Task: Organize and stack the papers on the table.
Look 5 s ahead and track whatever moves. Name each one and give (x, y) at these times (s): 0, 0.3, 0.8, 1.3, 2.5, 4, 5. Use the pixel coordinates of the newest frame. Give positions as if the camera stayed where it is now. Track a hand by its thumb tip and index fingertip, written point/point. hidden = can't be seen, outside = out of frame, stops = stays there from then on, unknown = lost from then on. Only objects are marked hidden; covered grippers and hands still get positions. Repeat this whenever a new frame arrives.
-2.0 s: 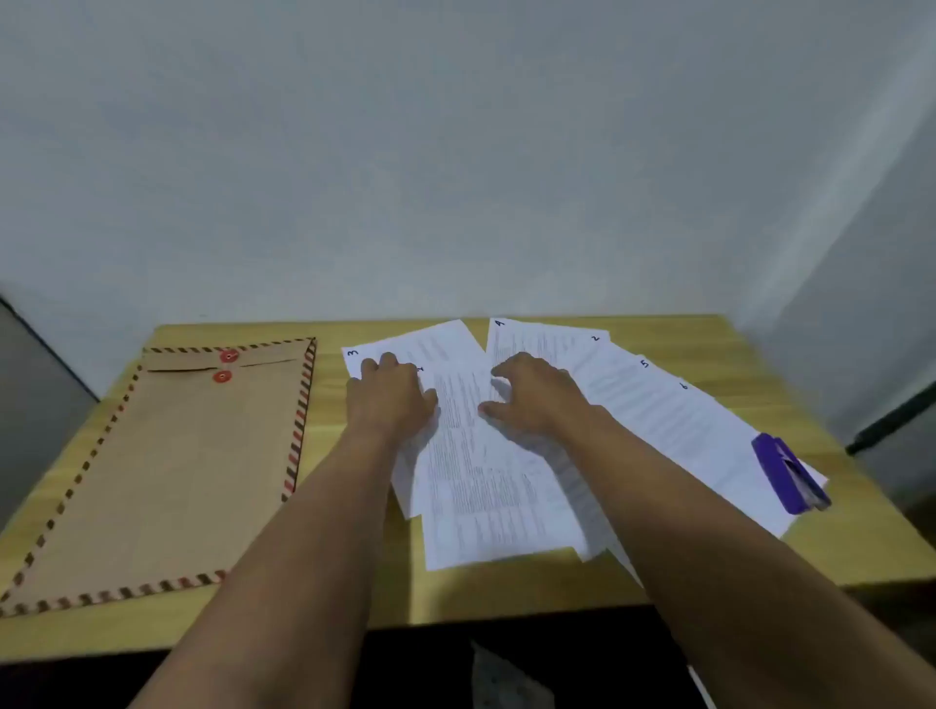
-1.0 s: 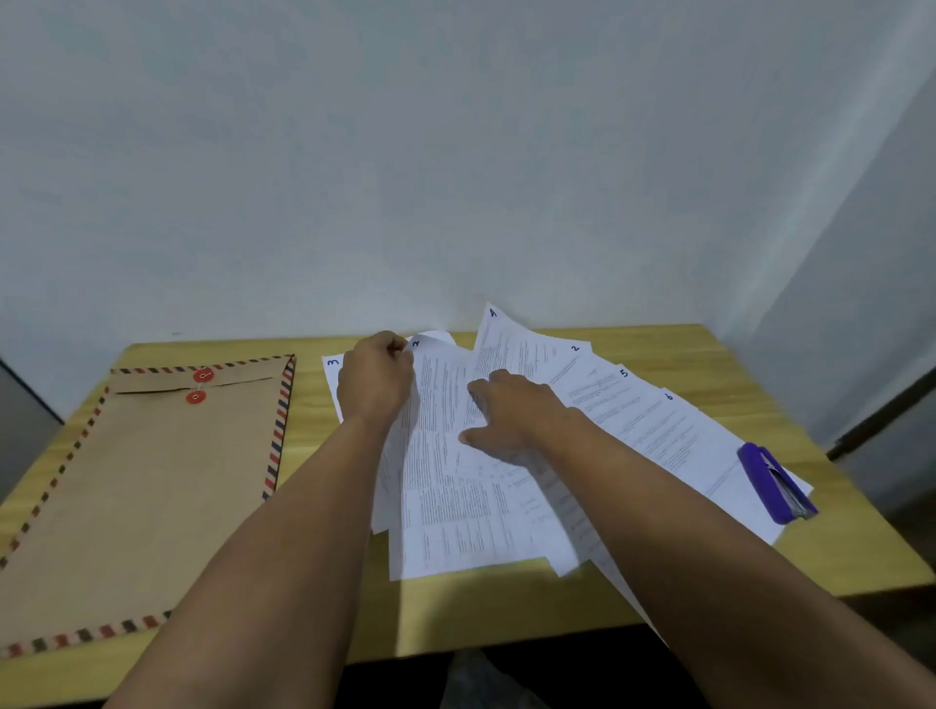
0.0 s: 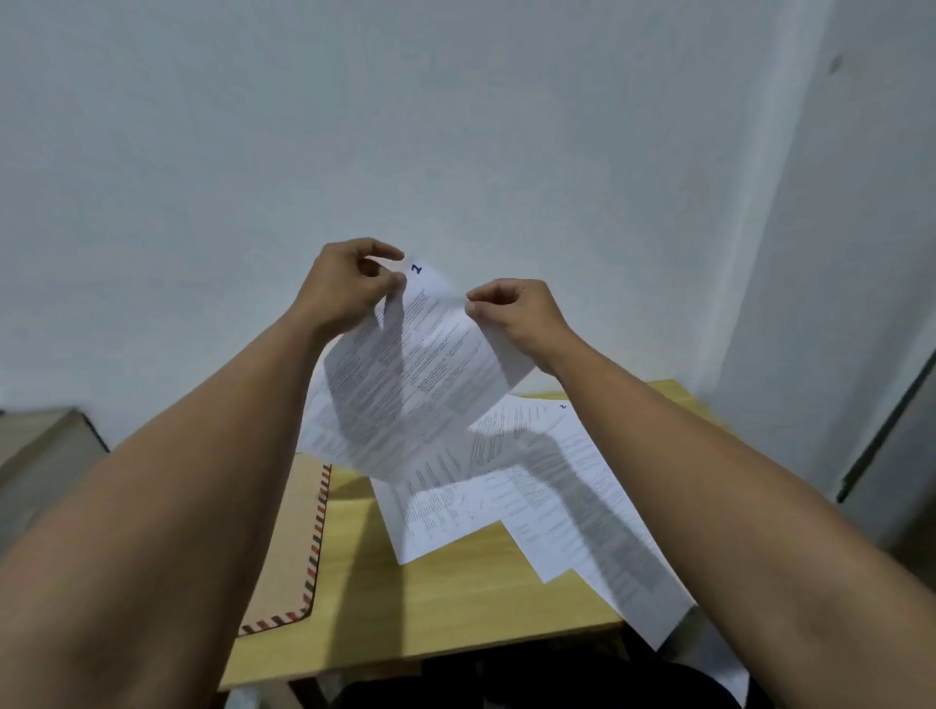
printed sheet numbered 1: (409, 380) (438, 457) (455, 504) (457, 509) (468, 519) (445, 422) (434, 439)
printed sheet numbered 2: (538, 504) (538, 504) (538, 504) (554, 476) (555, 477) (545, 307) (445, 544)
left hand: (399, 278)/(402, 262) (434, 343)/(442, 332) (453, 417)/(471, 412) (462, 425)/(476, 419) (471, 435)/(483, 427) (437, 334)/(447, 334) (408, 321)/(407, 314)
right hand: (471, 312)/(471, 306) (511, 374)/(509, 369) (565, 414)/(567, 393) (559, 425)/(575, 414) (551, 430)/(570, 416) (565, 234)/(560, 231) (462, 308)/(459, 303)

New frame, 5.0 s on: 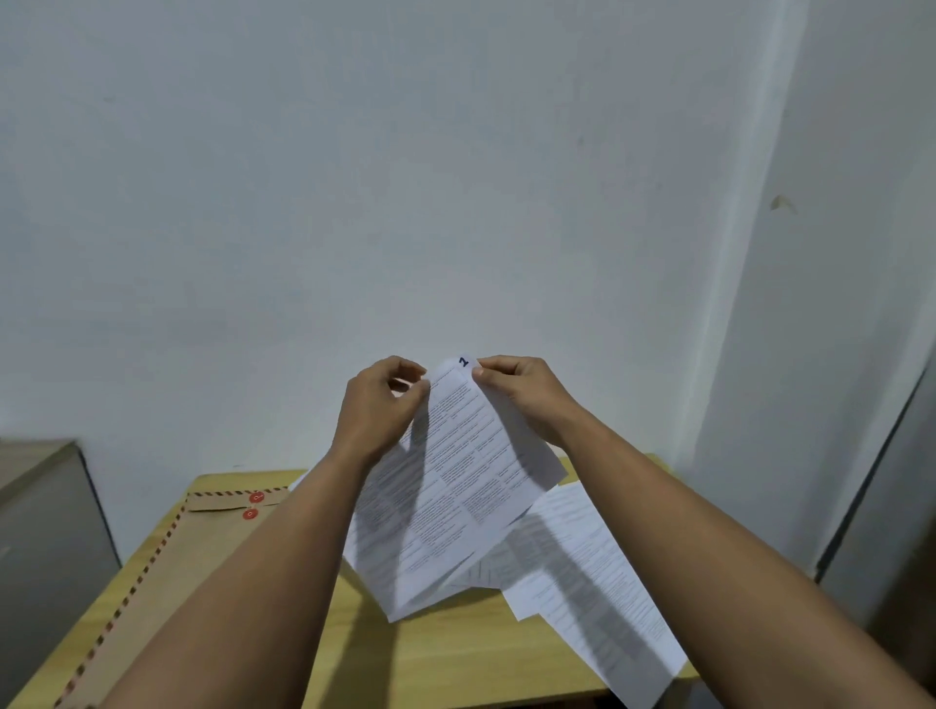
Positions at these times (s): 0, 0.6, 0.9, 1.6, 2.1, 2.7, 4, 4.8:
printed sheet numbered 1: (439, 490) (456, 503) (472, 536) (461, 608) (414, 581) (298, 574) (404, 469) (438, 531)
printed sheet numbered 3: (396, 487) (396, 487) (396, 487) (396, 487) (396, 487) (423, 568) (440, 346) (534, 547)
left hand: (425, 381)/(424, 374) (435, 397)/(441, 387) (447, 450)/(470, 426) (437, 521)/(454, 495) (392, 501)/(410, 477) (274, 505)/(293, 475) (373, 396)/(395, 366) (401, 442)/(430, 415)
right hand: (472, 372)/(469, 368) (513, 406)/(503, 386) (531, 450)/(518, 430) (529, 536)/(515, 516) (481, 479)/(468, 474) (356, 501)/(350, 490) (446, 349)/(436, 352) (458, 418)/(464, 407)

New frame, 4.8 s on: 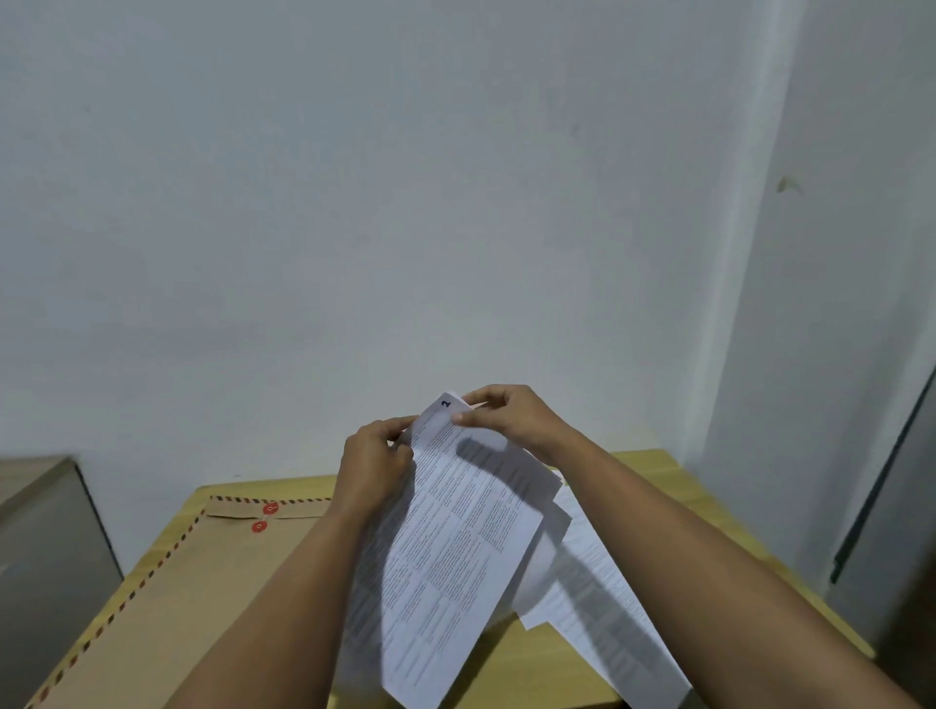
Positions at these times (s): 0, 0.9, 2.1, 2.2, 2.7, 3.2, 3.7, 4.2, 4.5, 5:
printed sheet numbered 1: (439, 541) (462, 606) (450, 515) (452, 505) (470, 510) (475, 490) (471, 499) (467, 515) (461, 507) (467, 530)
printed sheet numbered 3: (538, 556) (575, 629) (582, 531) (579, 502) (552, 536) (521, 576) hidden hidden hidden hidden
left hand: (397, 449)/(427, 420) (417, 515)/(432, 490) (422, 420)/(434, 423) (428, 413)/(442, 413) (443, 411)/(457, 387) (446, 407)/(457, 405) (442, 416)/(455, 405) (449, 419)/(456, 390) (440, 416)/(450, 371) (448, 430)/(457, 393)
right hand: (456, 421)/(462, 410) (500, 505)/(505, 480) (600, 456)/(600, 453) (578, 425)/(582, 427) (510, 372)/(498, 381) (504, 376)/(494, 386) (501, 373)/(492, 383) (504, 405)/(498, 379) (511, 400)/(497, 367) (518, 419)/(513, 403)

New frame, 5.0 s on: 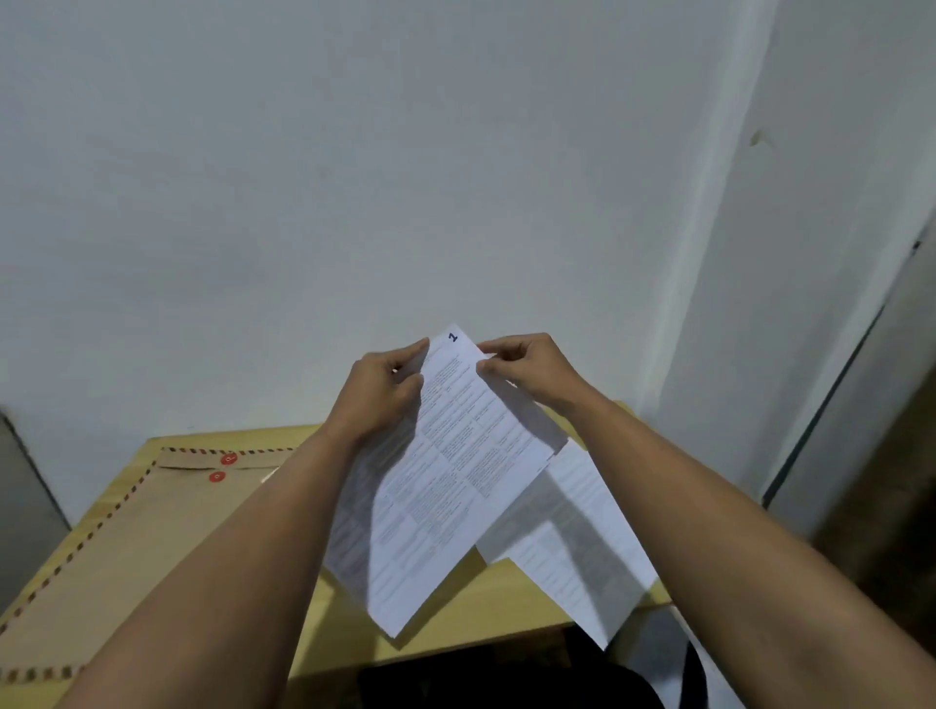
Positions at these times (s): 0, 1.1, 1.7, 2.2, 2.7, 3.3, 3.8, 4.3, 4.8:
printed sheet numbered 1: (431, 475) (448, 525) (449, 517) (432, 490) (392, 413) (400, 431) (432, 439) (461, 480) (445, 502)
printed sheet numbered 4: hidden (487, 430) (451, 423) (447, 380) (464, 309) hidden hidden hidden hidden
printed sheet numbered 5: (534, 504) (534, 504) (534, 504) (534, 504) (534, 504) (534, 504) (534, 504) (534, 504) (532, 477)
left hand: (413, 377)/(423, 341) (431, 448)/(448, 431) (429, 456)/(445, 434) (412, 421)/(425, 397) (361, 336)/(370, 298) (368, 321)/(380, 283) (399, 334)/(408, 300) (435, 392)/(461, 373) (417, 447)/(442, 435)
right hand: (485, 367)/(480, 351) (531, 444)/(535, 429) (468, 441)/(476, 424) (463, 372)/(467, 371) (470, 286)/(460, 292) (453, 320)/(446, 318) (485, 342)/(478, 335) (516, 380)/(510, 363) (543, 450)/(569, 438)

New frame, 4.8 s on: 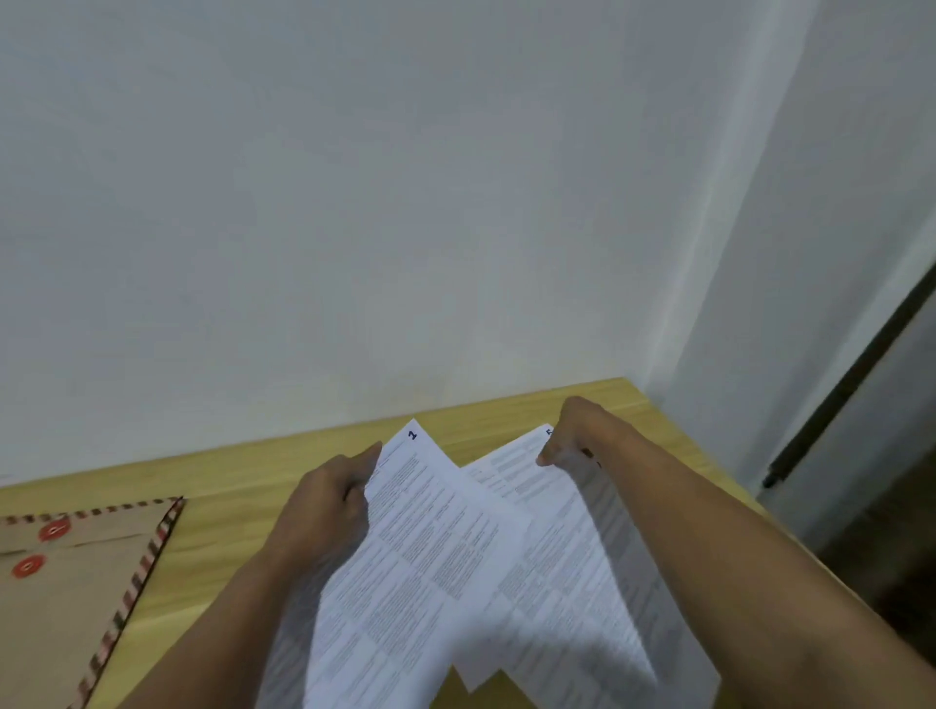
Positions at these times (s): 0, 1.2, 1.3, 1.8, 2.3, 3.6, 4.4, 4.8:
printed sheet numbered 1: (398, 577) (349, 545) (348, 547) (325, 536) (319, 532) (380, 605) (379, 601) (345, 589)
printed sheet numbered 5: (526, 526) (481, 357) (485, 349) (427, 241) hidden hidden hidden hidden
printed sheet numbered 6: (614, 629) (614, 629) (614, 629) (614, 629) (614, 629) (612, 618) (584, 584) (552, 456)
left hand: (352, 491)/(387, 471) (314, 427)/(350, 363) (308, 417)/(348, 347) (234, 375)/(282, 263) (218, 372)/(254, 272) (357, 475)/(386, 418) (348, 479)/(383, 430) (312, 462)/(354, 398)
right hand: (535, 463)/(569, 446) (487, 278)/(477, 278) (473, 275)/(459, 281) (435, 262)/(410, 272) (416, 266)/(378, 285) (621, 533)/(637, 476) (601, 453)/(598, 446) (576, 369)/(571, 359)

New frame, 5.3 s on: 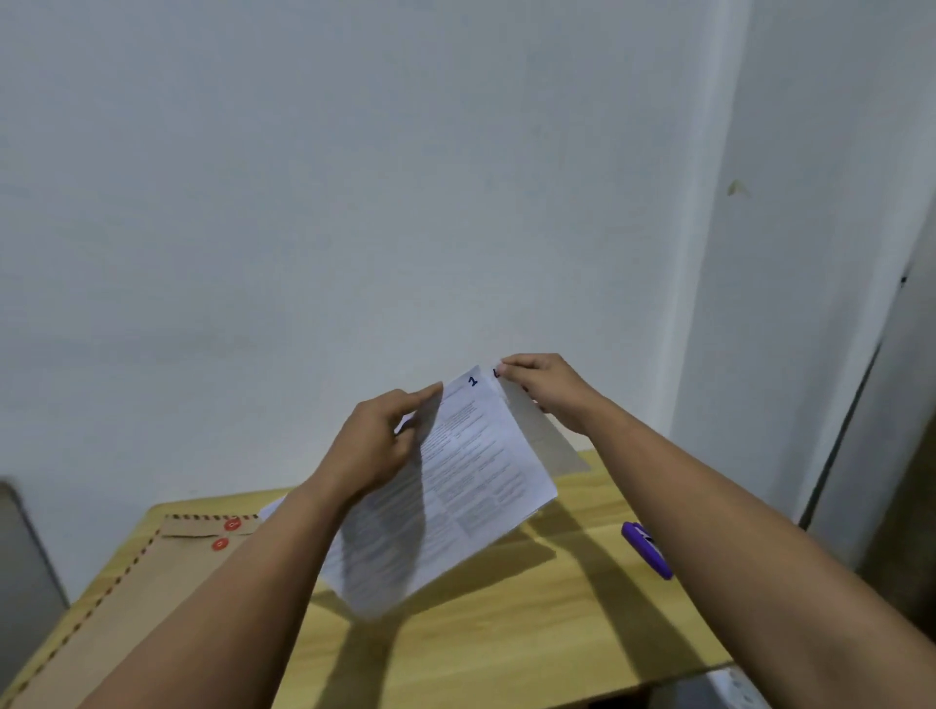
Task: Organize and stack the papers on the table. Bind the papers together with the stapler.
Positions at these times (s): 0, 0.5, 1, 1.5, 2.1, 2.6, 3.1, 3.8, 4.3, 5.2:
printed sheet numbered 1: (431, 497) (436, 498) (442, 482) (438, 484) (462, 479) (466, 481) (457, 494) (456, 592) (479, 641) (473, 625)
printed sheet numbered 6: (538, 431) (443, 605) hidden hidden hidden hidden hidden hidden hidden hidden
purple stapler: (646, 550) (646, 550) (646, 550) (646, 550) (646, 550) (646, 550) (646, 550) (646, 550) (646, 550) (580, 504)
left hand: (414, 422)/(437, 384) (409, 404)/(426, 366) (408, 415)/(425, 363) (376, 416)/(378, 382) (394, 471)/(417, 465) (399, 491)/(424, 483) (391, 487)/(415, 480) (426, 508)/(425, 520) (478, 573)/(498, 546) (506, 568)/(499, 537)
right hand: (499, 367)/(491, 373) (472, 352)/(459, 366) (471, 375)/(463, 352) (519, 421)/(530, 401) (521, 471)/(498, 459) (520, 492)/(497, 482) (514, 488)/(495, 475) (513, 481)/(508, 477) (539, 537)/(546, 537) (578, 500)/(583, 517)

